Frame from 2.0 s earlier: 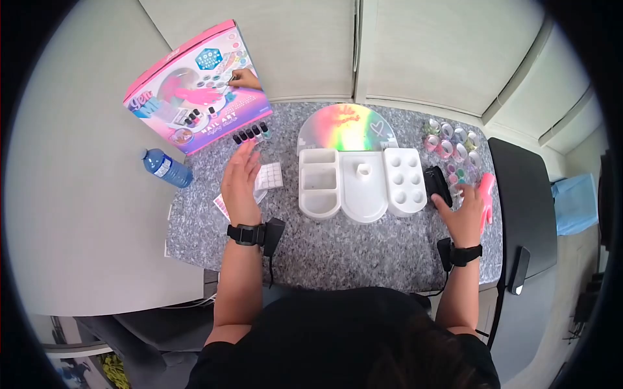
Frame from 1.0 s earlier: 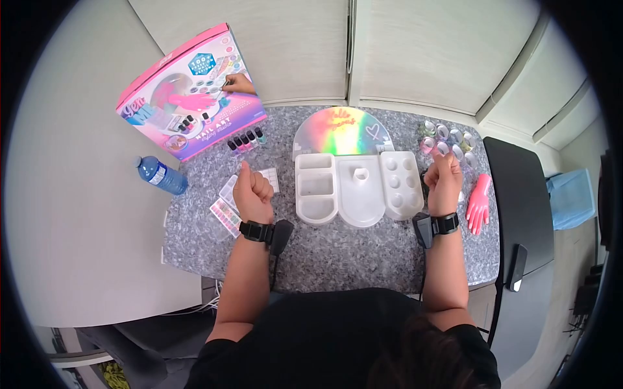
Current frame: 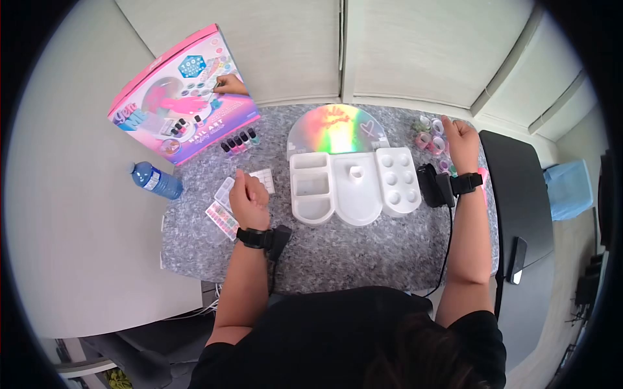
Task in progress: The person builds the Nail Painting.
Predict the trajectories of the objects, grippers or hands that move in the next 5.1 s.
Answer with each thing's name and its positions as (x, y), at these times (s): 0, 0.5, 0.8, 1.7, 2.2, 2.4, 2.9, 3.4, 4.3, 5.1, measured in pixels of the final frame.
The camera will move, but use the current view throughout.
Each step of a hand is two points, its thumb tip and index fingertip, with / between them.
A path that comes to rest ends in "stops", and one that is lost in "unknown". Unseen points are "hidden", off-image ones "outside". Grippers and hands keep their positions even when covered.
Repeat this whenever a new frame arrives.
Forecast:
purple glitter pot: hidden (445, 163) (414, 153) (388, 160) stops
pink glitter pot: (446, 175) (446, 175) (446, 175) (446, 175) (447, 175) (447, 175) (447, 175) (443, 175) (414, 171) (392, 177)
left hand: (236, 168)/(248, 191) (282, 173)/(277, 151) (294, 182)/(286, 151) (295, 184)/(290, 153) stops
right hand: (439, 119)/(451, 137) (443, 164)/(442, 153) (417, 156)/(416, 146) (451, 163)/(457, 161) (407, 160)/(406, 148) (405, 163)/(402, 154) (448, 175)/(450, 166) (440, 174)/(443, 167) (418, 172)/(418, 164) (450, 173)/(457, 168)

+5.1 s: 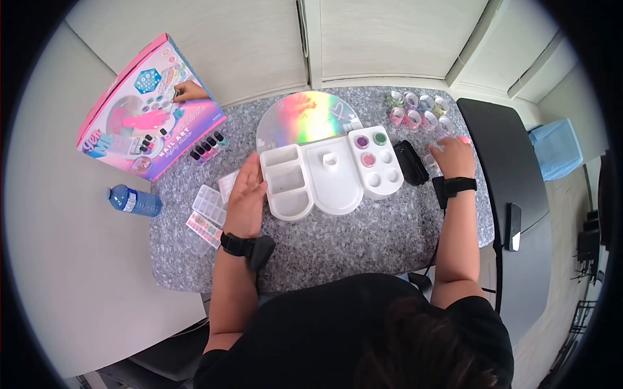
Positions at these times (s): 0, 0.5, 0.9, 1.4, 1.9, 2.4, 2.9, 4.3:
silver glitter pot: (429, 160) (430, 160) (430, 160) (431, 160) (431, 159) (375, 177) stops
white glitter pot: hidden hidden (440, 163) (440, 163) (440, 163) (440, 163) hidden (392, 178)
right hand: (430, 146)/(437, 140) (391, 159)/(387, 145) (392, 163)/(388, 149) (432, 163)/(429, 153) (429, 163)/(429, 151) (380, 183)/(384, 167) (403, 180)/(402, 162) (396, 183)/(399, 171)

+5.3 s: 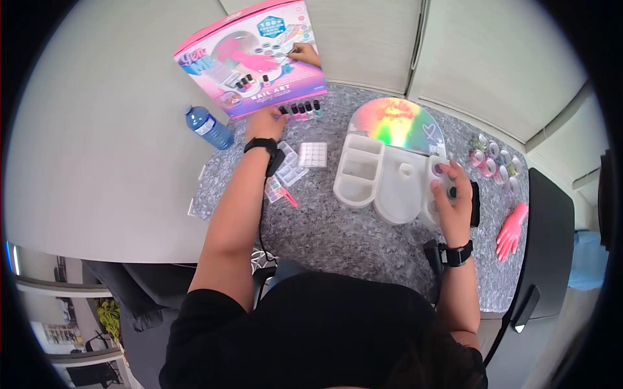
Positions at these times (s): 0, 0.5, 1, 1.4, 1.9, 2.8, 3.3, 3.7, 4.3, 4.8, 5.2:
purple nail polish bottle: (284, 113) (343, 182) stops
hot pink nail polish bottle: (296, 112) (296, 112) (296, 112) (291, 112) (356, 180) stops
pink nail polish bottle: (303, 111) (303, 111) (303, 111) (303, 111) (303, 111) (303, 111) (325, 128) (361, 182) stops
left hand: (289, 115)/(279, 114) (339, 187)/(339, 175) (331, 165)/(327, 140) (293, 115)/(286, 107) (348, 181)/(352, 173) (309, 112)/(304, 97) (323, 130)/(321, 123) (362, 184)/(361, 178) (349, 189)/(353, 173) (355, 190)/(358, 175) (316, 111)/(307, 98)
right hand: (434, 183)/(442, 165) (434, 192)/(442, 172) (431, 195)/(441, 173) (430, 194)/(441, 173) (429, 196)/(440, 174) (429, 196)/(440, 173) (439, 189)/(450, 171) stops

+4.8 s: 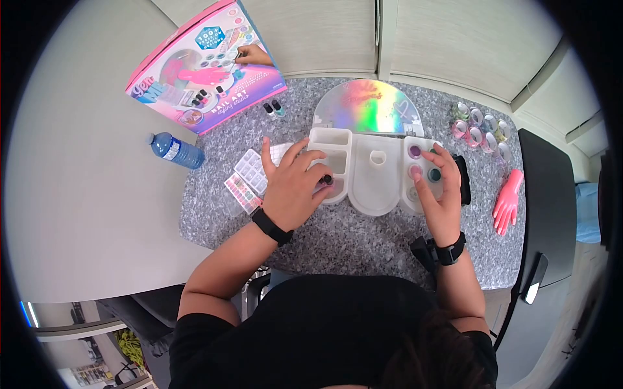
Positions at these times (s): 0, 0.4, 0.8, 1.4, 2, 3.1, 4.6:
pale glitter nail polish bottle: (271, 110) (271, 110) (266, 111) (338, 181) stops
teal nail polish bottle: (278, 108) (278, 108) (278, 108) (278, 108) hidden (320, 192) (323, 189)
left hand: (328, 188)/(327, 173) (274, 113)/(263, 101) (269, 113)/(262, 106) (337, 185)/(334, 178) (297, 125)/(288, 110) (317, 199)/(320, 185) (293, 213)/(291, 209)

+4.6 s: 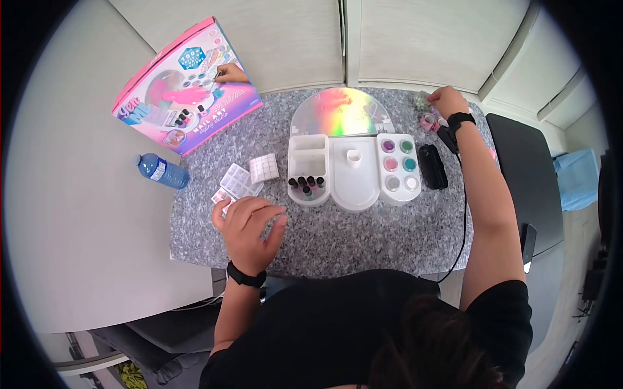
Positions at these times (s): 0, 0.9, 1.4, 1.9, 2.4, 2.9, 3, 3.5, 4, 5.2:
greenish nail foil roll: (421, 100) (345, 237) (347, 236) (346, 239) (348, 232) (350, 223) (348, 224) (345, 226) (348, 225) (351, 233)
dark patterned nail foil roll: hidden (358, 221) (350, 232) (348, 239) (348, 230) (347, 222) (344, 220) (340, 222) (342, 222) (350, 232)
bluish dark nail foil roll: hidden hidden hidden hidden hidden hidden hidden hidden (397, 233) (389, 224)
yellow nail foil roll: (467, 116) (467, 116) (467, 116) (467, 116) (467, 116) (467, 116) (467, 116) (447, 160) (413, 215) (418, 213)
left hand: (282, 215)/(280, 211) (331, 246)/(333, 241) (340, 243)/(341, 229) (330, 248)/(326, 242) (334, 251)/(329, 243) (340, 239)/(343, 228) (340, 241)/(342, 228) (329, 242)/(327, 228) (331, 240)/(334, 233) (345, 247)/(345, 233)
right hand: (435, 100)/(429, 98) (366, 232)/(361, 225) (365, 248)/(357, 241) (370, 252)/(365, 248) (365, 253)/(359, 243) (385, 213)/(375, 205) (425, 158)/(418, 146) (467, 113)/(459, 109) (419, 234)/(414, 233) (394, 241)/(389, 233)

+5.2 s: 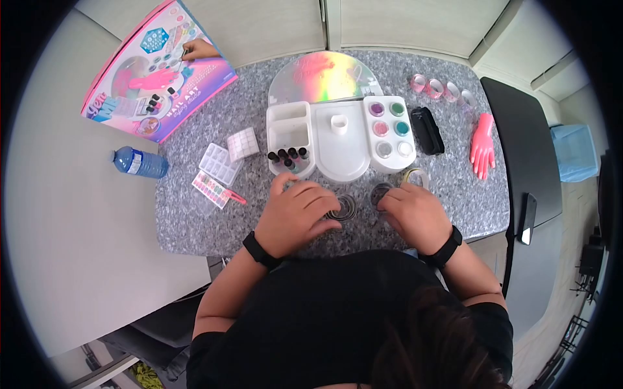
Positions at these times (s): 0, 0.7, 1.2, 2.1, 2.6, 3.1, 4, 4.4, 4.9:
bluish dark nail foil roll: (383, 195) (339, 207) (337, 207) (328, 206) (327, 203) (326, 211) (335, 205) stops
yellow nail foil roll: (416, 180) (416, 180) (416, 180) (416, 180) (416, 180) (416, 180) (372, 201) (329, 212) (330, 203)
left hand: (336, 224)/(334, 208) (311, 220)/(307, 214) (313, 222)/(312, 214) (309, 219)/(309, 217) (307, 230)/(307, 232) (307, 220)/(306, 214) (328, 215)/(340, 199) (310, 216)/(321, 210) (304, 215)/(307, 209)
right hand: (389, 214)/(384, 205) (368, 218)/(358, 214) (355, 224)/(354, 214) (329, 222)/(339, 214) (330, 220)/(341, 213) (335, 228)/(334, 216) (393, 212)/(392, 207) (352, 225)/(345, 223) (357, 215)/(351, 210)

